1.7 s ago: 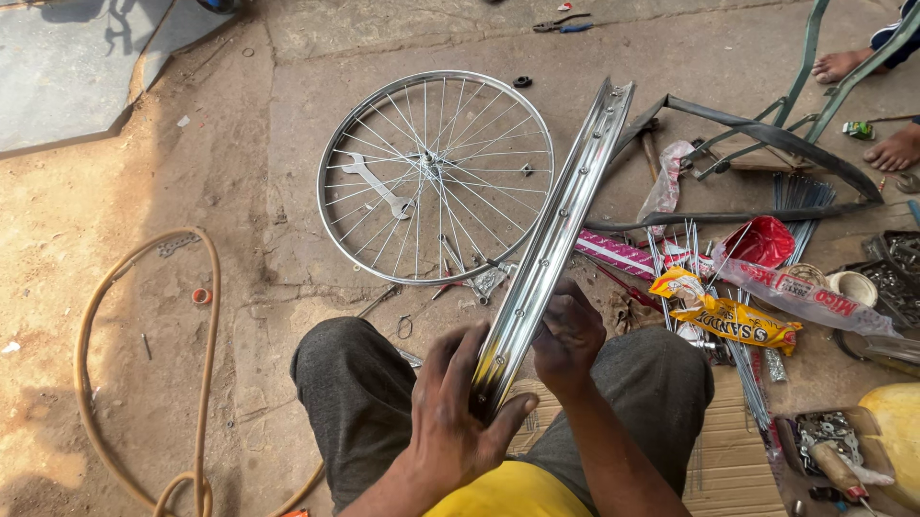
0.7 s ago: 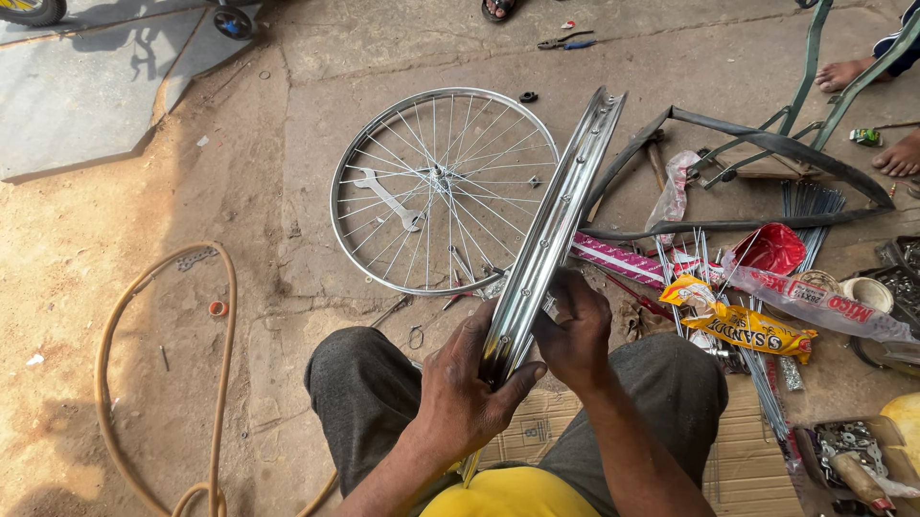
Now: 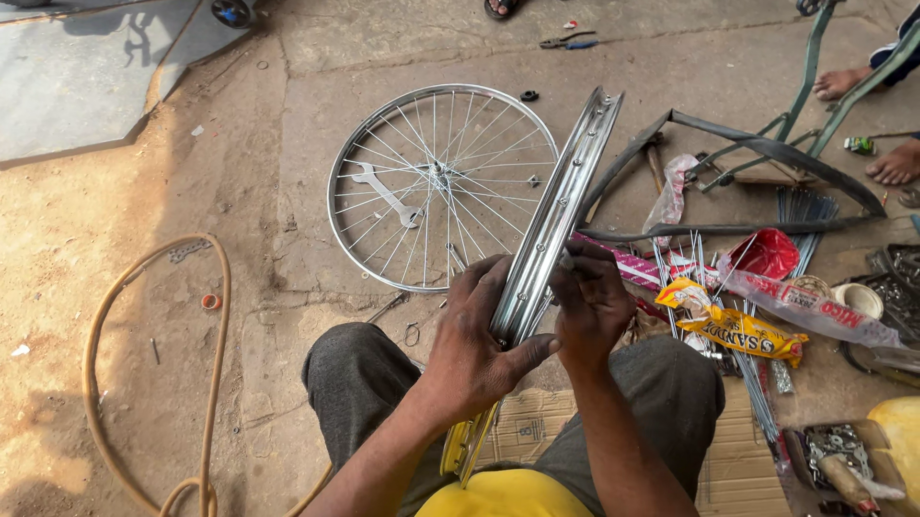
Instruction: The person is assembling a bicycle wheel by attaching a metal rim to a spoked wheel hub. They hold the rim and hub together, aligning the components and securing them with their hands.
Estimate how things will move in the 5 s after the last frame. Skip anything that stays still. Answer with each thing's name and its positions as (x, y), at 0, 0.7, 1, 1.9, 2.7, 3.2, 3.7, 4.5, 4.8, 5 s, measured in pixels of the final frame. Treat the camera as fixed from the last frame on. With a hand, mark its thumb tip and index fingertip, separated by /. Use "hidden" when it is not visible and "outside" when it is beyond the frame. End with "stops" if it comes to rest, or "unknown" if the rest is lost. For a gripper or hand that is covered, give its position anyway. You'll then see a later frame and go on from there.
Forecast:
left hand: (556, 350)/(516, 259) (565, 366)/(506, 259) (562, 359)/(514, 264) (565, 361)/(517, 261) (534, 407)/(480, 320) (533, 358)/(489, 277) (552, 368)/(503, 277) (542, 393)/(490, 300) (561, 374)/(514, 276) (560, 376)/(510, 271)
right hand: (556, 283)/(565, 272) (538, 254)/(550, 244) (532, 267)/(541, 260) (530, 306)/(529, 273) (545, 324)/(558, 320) (541, 286)/(532, 270) (519, 289)/(534, 276) (528, 323)/(513, 299) (535, 320)/(526, 286) (523, 318)/(532, 286)

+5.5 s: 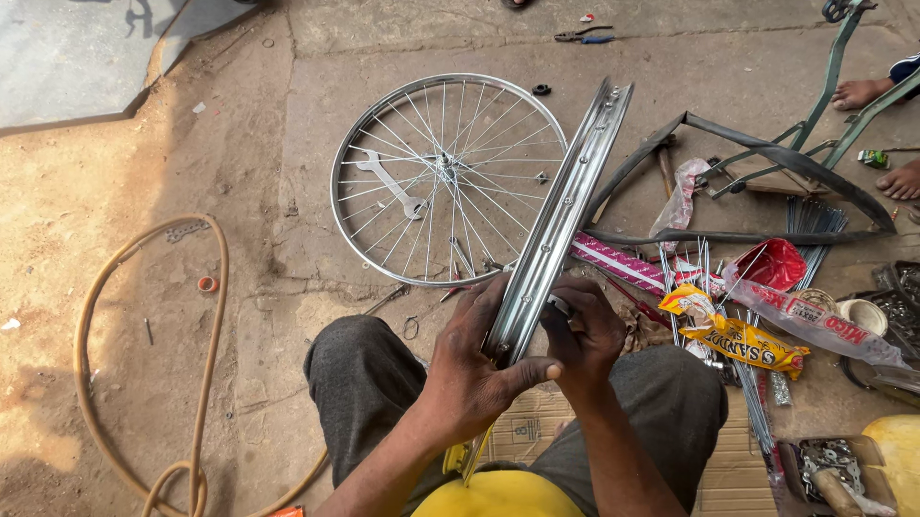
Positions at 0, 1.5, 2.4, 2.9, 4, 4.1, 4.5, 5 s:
chrome spoked bicycle wheel: (551, 244) (563, 251) (555, 254) (562, 262) (559, 251) stops
left hand: (564, 379)/(514, 275) (533, 390)/(497, 312) (564, 381)/(498, 274) (530, 408)/(482, 342) (552, 387)/(502, 300) (553, 388)/(504, 300) (553, 384)/(505, 295) (565, 383)/(502, 276)
right hand: (545, 308)/(553, 301) (552, 322)/(560, 310) (527, 288)/(542, 284) (549, 309)/(557, 299) (530, 307)/(546, 265) (542, 309)/(557, 272) (533, 329)/(540, 311) (517, 352)/(526, 299)

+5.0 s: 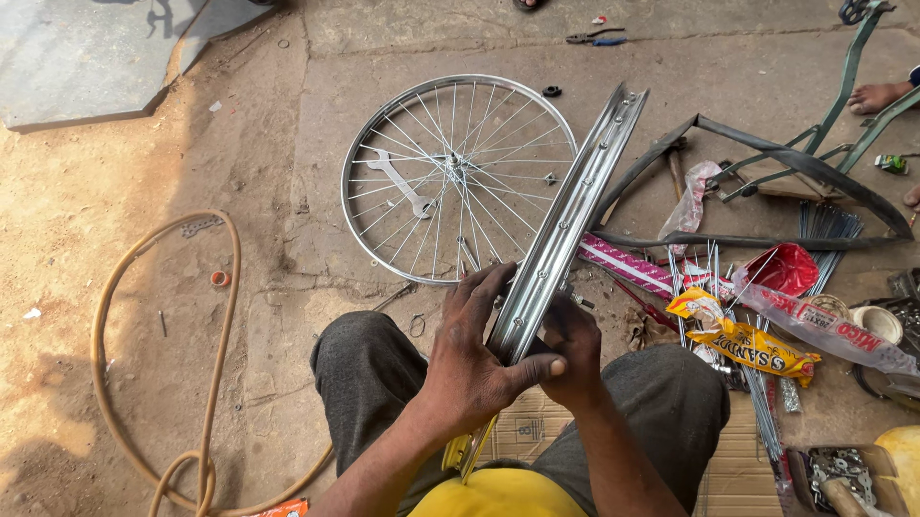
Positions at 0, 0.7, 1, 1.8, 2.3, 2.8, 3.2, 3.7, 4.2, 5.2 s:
chrome spoked bicycle wheel: (556, 247) (553, 244) (549, 255) (556, 254) (564, 256) (575, 253) (569, 251) (562, 249) (557, 246) (564, 254)
left hand: (565, 377)/(504, 270) (560, 377)/(514, 276) (560, 376)/(494, 261) (549, 394)/(495, 298) (527, 391)/(497, 318) (559, 385)/(517, 296) (559, 393)/(510, 295) (556, 388)/(506, 296) (556, 387)/(487, 274) (566, 397)/(533, 315)
right hand: (519, 347)/(529, 294) (549, 312)/(558, 301) (557, 282)/(558, 258) (559, 275)/(553, 264) (548, 324)/(551, 308) (545, 311)/(549, 283) (530, 295)/(542, 289) (544, 349)/(554, 327) (528, 335)/(519, 293) (558, 304)/(562, 288)

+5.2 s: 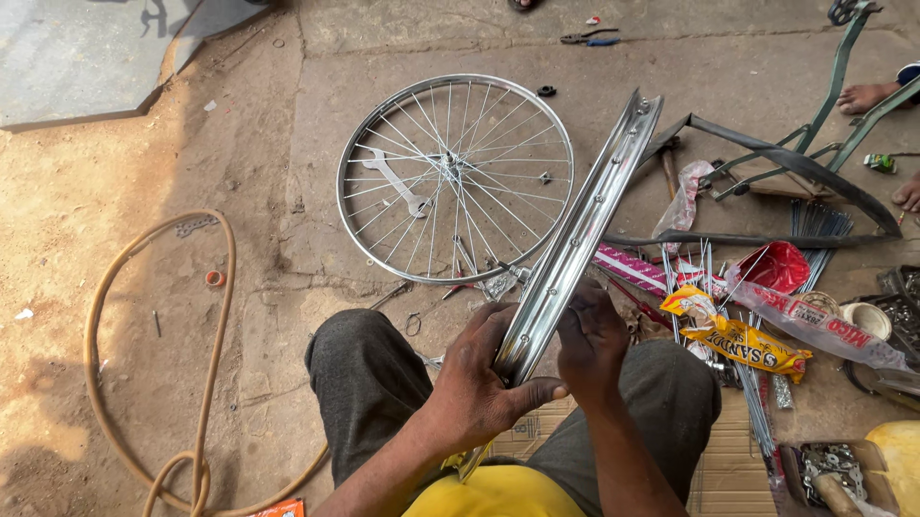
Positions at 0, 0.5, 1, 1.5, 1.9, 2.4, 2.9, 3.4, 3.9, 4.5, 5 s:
left hand: (570, 399)/(537, 316) (575, 409)/(528, 301) (558, 405)/(508, 312) (548, 378)/(515, 295) (561, 379)/(499, 276) (559, 391)/(503, 284) (563, 391)/(509, 282) (574, 400)/(536, 303) (565, 390)/(512, 284) (568, 401)/(520, 298) (559, 393)/(510, 290)
right hand: (561, 305)/(566, 290) (565, 321)/(563, 287) (539, 304)/(556, 300) (553, 318)/(564, 306) (551, 310)/(536, 290) (518, 327)/(530, 287) (534, 305)/(549, 296) (579, 302)/(585, 298) (570, 280)/(558, 259) (532, 273)/(559, 271) (544, 291)/(544, 257)

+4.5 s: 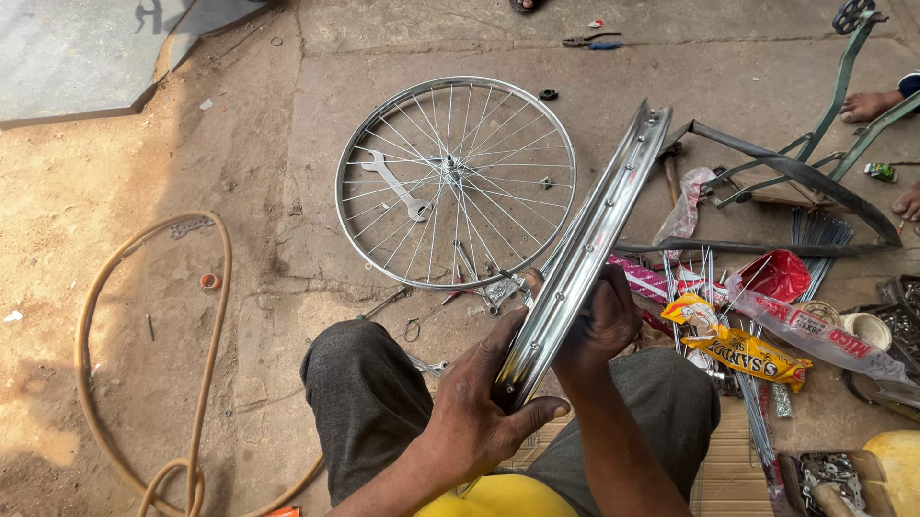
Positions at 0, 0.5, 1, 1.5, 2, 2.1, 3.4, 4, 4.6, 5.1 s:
chrome spoked bicycle wheel: (581, 263) (562, 258) (571, 260) (552, 262) (563, 262) (557, 264) (565, 258) (557, 264) stops
left hand: (567, 416)/(516, 310) (558, 409)/(506, 303) (556, 419)/(508, 315) (536, 416)/(483, 325) (532, 389)/(498, 308) (539, 386)/(499, 302) (535, 387)/(490, 302) (542, 394)/(495, 309) (551, 413)/(498, 312) (536, 422)/(475, 342)
right hand: (527, 284)/(555, 282) (540, 303)/(539, 269) (515, 291)/(543, 287) (541, 307)/(548, 290) (543, 317)/(555, 309) (536, 312)/(540, 303) (507, 312)/(508, 291) (532, 354)/(537, 341) (520, 373)/(519, 321) (510, 338)/(521, 328)

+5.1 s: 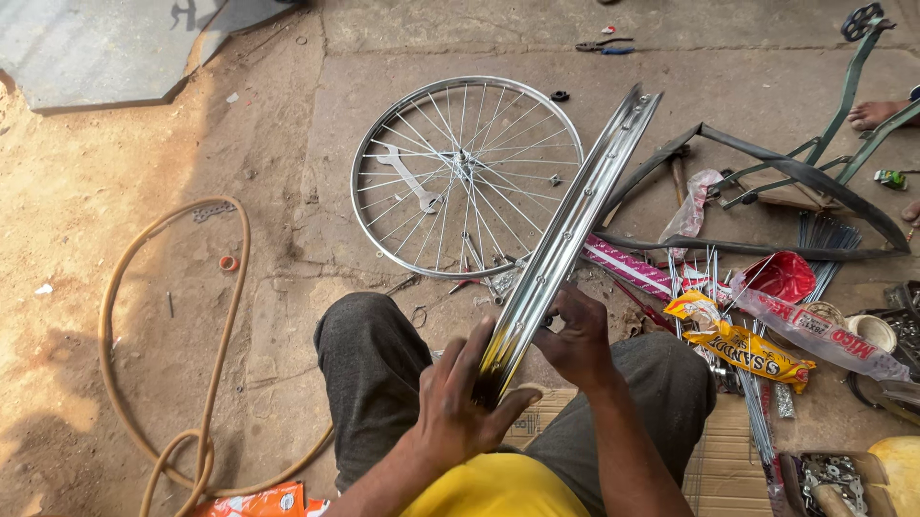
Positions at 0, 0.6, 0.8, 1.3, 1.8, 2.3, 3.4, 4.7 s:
chrome spoked bicycle wheel: (565, 250) (577, 255) (581, 253) (568, 250) (558, 248) (572, 251) (578, 256) (591, 234)
small metal spoke key: (555, 323) (566, 301) (570, 294) (581, 275) hidden hidden hidden (586, 268)
left hand: (538, 398)/(482, 318) (578, 367)/(534, 273) (578, 369)/(531, 276) (553, 386)/(501, 293) (535, 372)/(495, 289) (547, 380)/(511, 292) (559, 383)/(523, 291) (486, 239)/(450, 231)
right hand: (516, 322)/(527, 313) (566, 282)/(568, 254) (559, 280)/(575, 259) (573, 294)/(582, 287) (549, 282)/(536, 259) (525, 279)/(547, 279) (550, 330)/(543, 307) (591, 275)/(586, 265)

